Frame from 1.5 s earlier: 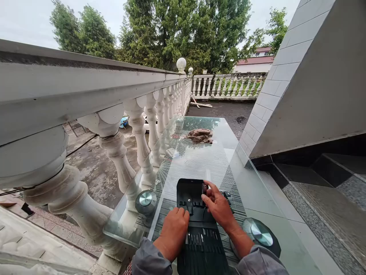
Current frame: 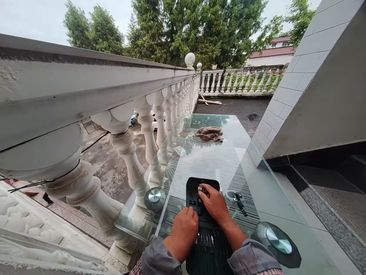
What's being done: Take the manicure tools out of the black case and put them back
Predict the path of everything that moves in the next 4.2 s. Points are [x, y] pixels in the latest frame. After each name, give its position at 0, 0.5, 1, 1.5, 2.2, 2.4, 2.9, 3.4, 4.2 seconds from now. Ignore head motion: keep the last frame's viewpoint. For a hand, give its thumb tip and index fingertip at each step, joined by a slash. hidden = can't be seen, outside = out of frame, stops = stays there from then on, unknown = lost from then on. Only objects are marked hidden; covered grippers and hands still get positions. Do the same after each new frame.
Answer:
small metal nail clipper: [200, 193] [199, 197] [199, 201] [198, 205] stops
silver and black nail clipper: [237, 196] [237, 196] [237, 196] [237, 195] [222, 202] [219, 203] [211, 197] [208, 198] [207, 205]
right hand: [201, 192]/[198, 186] [198, 193]/[197, 198] [199, 193]/[194, 188] [236, 197]/[235, 193] [223, 198]/[220, 192] [220, 198]/[218, 194] [214, 189]/[217, 190] [210, 190]/[211, 191] [213, 190]/[211, 192]

